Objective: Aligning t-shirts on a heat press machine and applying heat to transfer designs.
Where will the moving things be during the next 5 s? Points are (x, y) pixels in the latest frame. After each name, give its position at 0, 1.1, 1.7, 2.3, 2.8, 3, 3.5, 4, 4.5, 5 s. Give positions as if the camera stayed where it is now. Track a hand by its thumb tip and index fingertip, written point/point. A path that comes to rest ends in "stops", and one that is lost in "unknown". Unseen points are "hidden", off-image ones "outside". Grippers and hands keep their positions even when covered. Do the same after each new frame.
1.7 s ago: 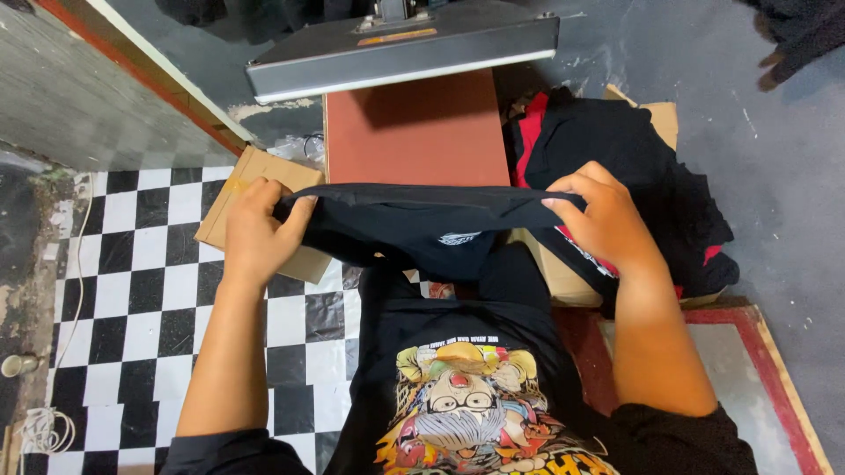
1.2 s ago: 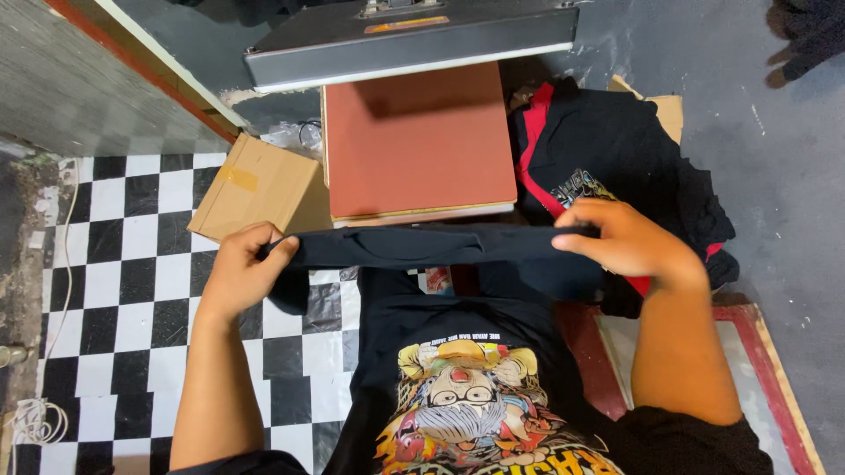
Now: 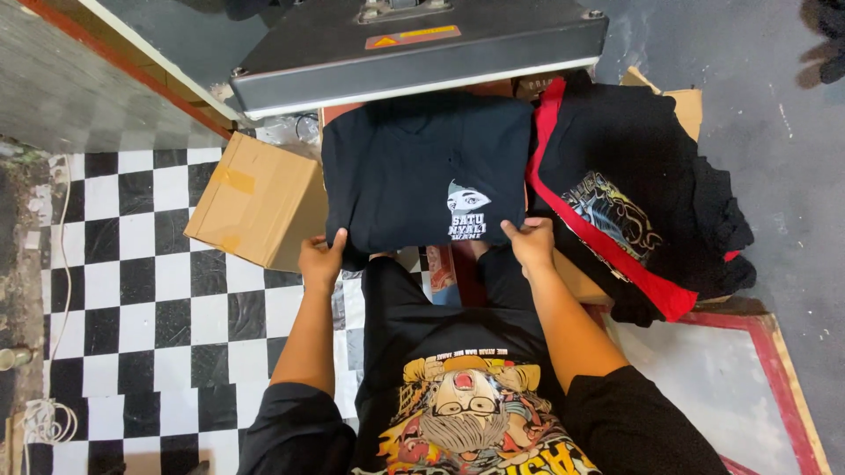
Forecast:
black t-shirt with white face logo: (422, 174) (422, 199) (424, 243) (423, 167) (420, 170) (419, 173) (421, 187) (425, 191) (425, 177) (425, 183)
left hand: (343, 232)/(325, 240) (290, 192)/(292, 187) (260, 222)/(252, 197) (331, 190)/(312, 188) (305, 205)/(307, 204) (313, 205)/(315, 215) (327, 241)/(325, 258) (335, 250)/(328, 267) (396, 226)/(384, 198) (358, 235)/(331, 220)
right hand: (505, 222)/(527, 223) (545, 166)/(537, 158) (580, 196)/(575, 167) (518, 179)/(540, 169) (534, 173)/(544, 166) (521, 196)/(539, 189) (522, 226)/(529, 227) (528, 231)/(538, 224) (462, 215)/(472, 183) (507, 216)/(528, 193)

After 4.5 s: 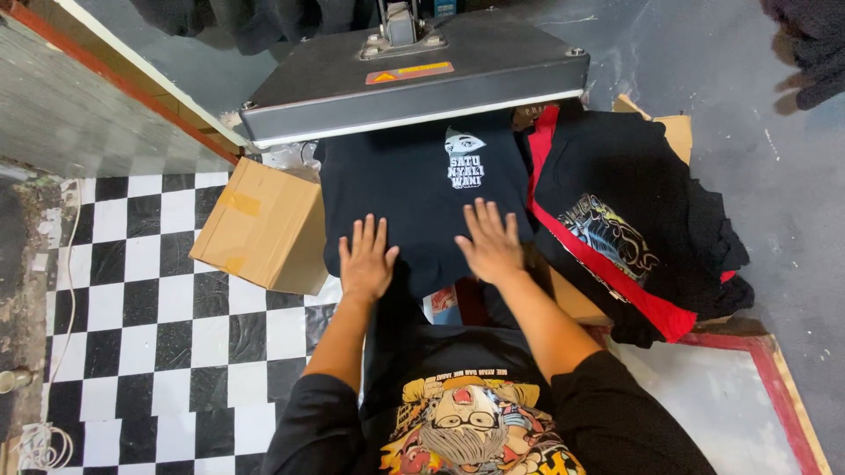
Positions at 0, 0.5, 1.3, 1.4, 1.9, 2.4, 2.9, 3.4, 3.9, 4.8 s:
black t-shirt with white face logo: (422, 201) (423, 207) (421, 207) (422, 204) (426, 220) (425, 220) (421, 218) (421, 218) (421, 218) (429, 222)
left hand: (395, 248)/(383, 221) (357, 257)/(332, 242) (343, 244)/(331, 247) (342, 247)/(330, 249) (343, 308)/(333, 311) (344, 314)/(333, 317) (351, 271)/(330, 258) (422, 273)/(402, 243) (416, 277)/(400, 247) (344, 287)/(335, 290)
right hand: (460, 238)/(468, 206) (503, 238)/(524, 216) (512, 226)/(524, 223) (513, 228)/(526, 226) (519, 300)/(531, 294) (520, 281)/(528, 269) (496, 253)/(501, 233) (458, 230)/(479, 205) (442, 252)/(446, 222) (523, 266)/(534, 262)

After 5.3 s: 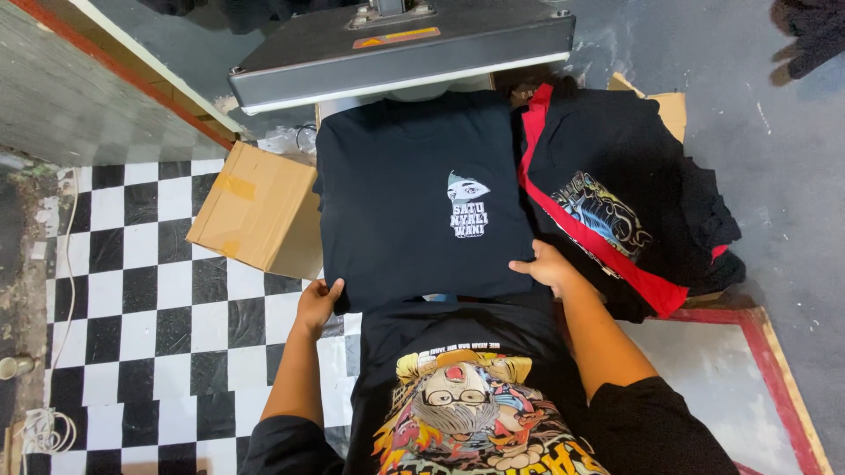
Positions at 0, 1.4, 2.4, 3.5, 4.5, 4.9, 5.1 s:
black t-shirt with white face logo: (422, 198) (416, 194) (411, 179) (399, 177) (409, 187) (458, 172) (458, 172)
left hand: (345, 280)/(337, 285) (344, 291)/(334, 288) (327, 240)/(321, 243) (346, 248)/(326, 221) (345, 249)/(330, 227) (357, 251)/(345, 214) (409, 249)/(416, 203)
right hand: (511, 264)/(520, 246) (518, 266)/(538, 243) (501, 224)/(518, 213) (484, 227)/(495, 196) (493, 226)/(497, 198) (478, 222)/(491, 187) (431, 246)/(432, 207)

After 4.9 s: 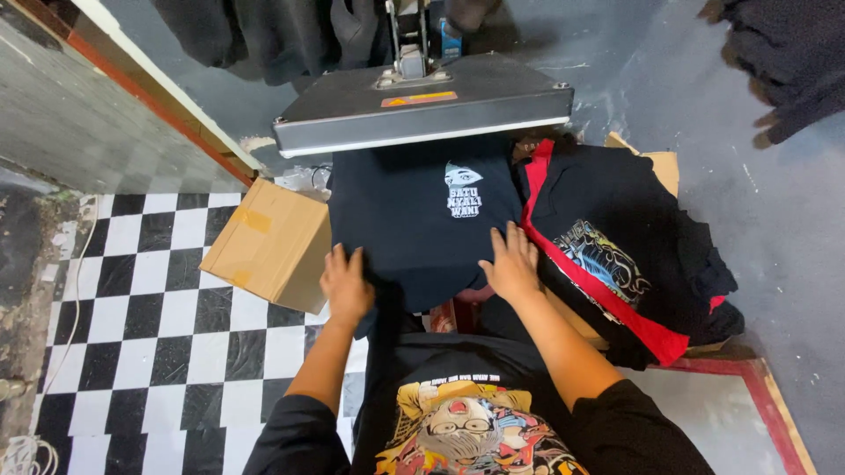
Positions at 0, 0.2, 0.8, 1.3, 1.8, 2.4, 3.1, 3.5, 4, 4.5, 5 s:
heat press upper plate with lever handle: (420, 100) (420, 100) (420, 100) (420, 100) (420, 100) (420, 100) (472, 124) (464, 131) (463, 139) (450, 197) (447, 209)
left hand: (367, 285)/(359, 249) (417, 285)/(426, 243) (432, 268)/(424, 242) (449, 229)/(444, 199) (455, 111)/(456, 51) outside outside outside outside (457, 250)/(457, 247) (449, 272)/(451, 272)
right hand: (482, 263)/(496, 231) (438, 283)/(441, 247) (450, 259)/(453, 239) (455, 211)/(455, 195) (469, 98)/(467, 48) outside outside outside outside (476, 248)/(473, 242) (465, 268)/(464, 266)

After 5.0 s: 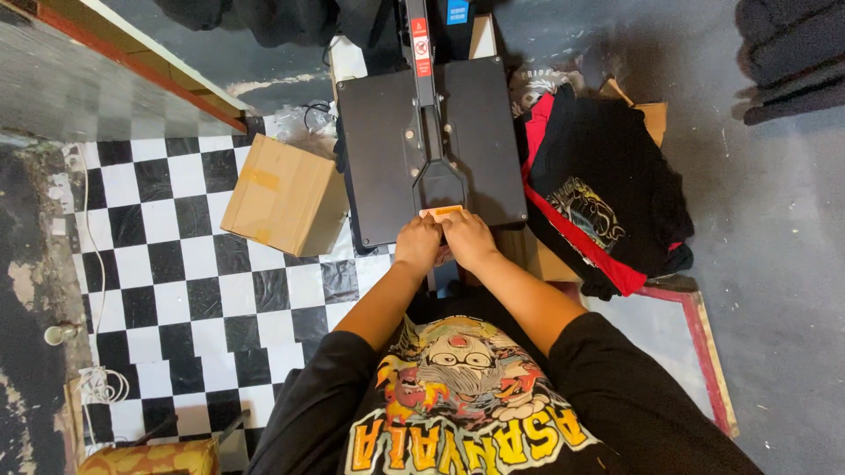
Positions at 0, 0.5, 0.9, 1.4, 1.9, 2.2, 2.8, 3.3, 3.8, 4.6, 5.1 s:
heat press upper plate with lever handle: (430, 152) (428, 148) (430, 154) (431, 155) (432, 154) (431, 155) (427, 158) (428, 155) (430, 154) (438, 120) (428, 108)
left hand: (433, 231)/(435, 230) (428, 233)/(431, 230) (434, 244)/(431, 230) (435, 246)/(431, 230) (437, 246)/(433, 229) (436, 249)/(433, 232) (432, 248)/(431, 234) (429, 248)/(431, 233) (433, 255)/(431, 235) outside (389, 70)/outside
right hand: (448, 228)/(447, 225) (445, 227)/(443, 223) (448, 242)/(448, 227) (450, 244)/(448, 229) (451, 243)/(448, 228) (452, 248)/(446, 230) (453, 250)/(445, 231) (450, 249)/(445, 230) (456, 250)/(449, 231) outside (471, 69)/outside

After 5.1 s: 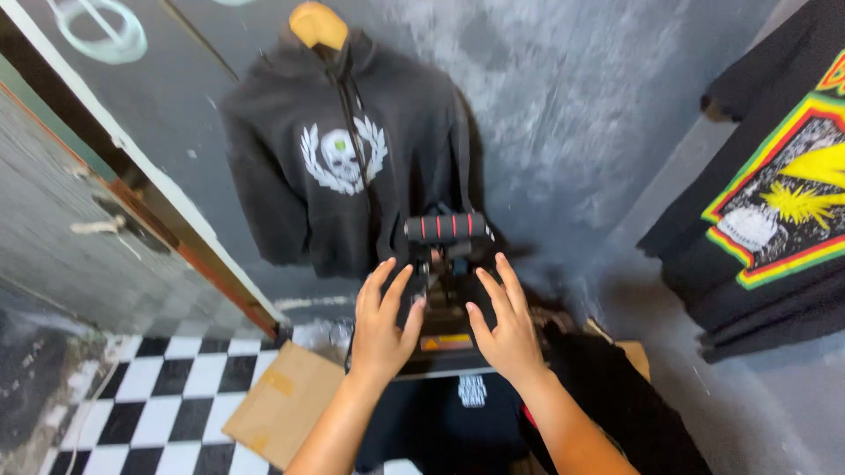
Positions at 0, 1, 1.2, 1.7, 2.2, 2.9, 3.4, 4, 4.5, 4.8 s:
black t-shirt with white face logo: (442, 422) (442, 422) (442, 422) (428, 402) (432, 401) (436, 411) (429, 414) (432, 407) stops
left hand: (421, 301)/(410, 267) (417, 455)/(407, 430) (438, 450)/(432, 420) (345, 436)/(332, 437) (348, 472)/outside (432, 467)/(426, 433) (342, 460)/(336, 464) (350, 461)/(330, 438) (399, 457)/(379, 424) (387, 439)/(372, 410)
right hand: (470, 304)/(477, 268) (464, 447)/(468, 413) (446, 451)/(450, 413) (509, 431)/(521, 426) (519, 461)/(528, 459) (442, 465)/(448, 429) (515, 447)/(527, 446) (508, 448)/(522, 424) (465, 443)/(482, 413) (484, 416)/(499, 391)

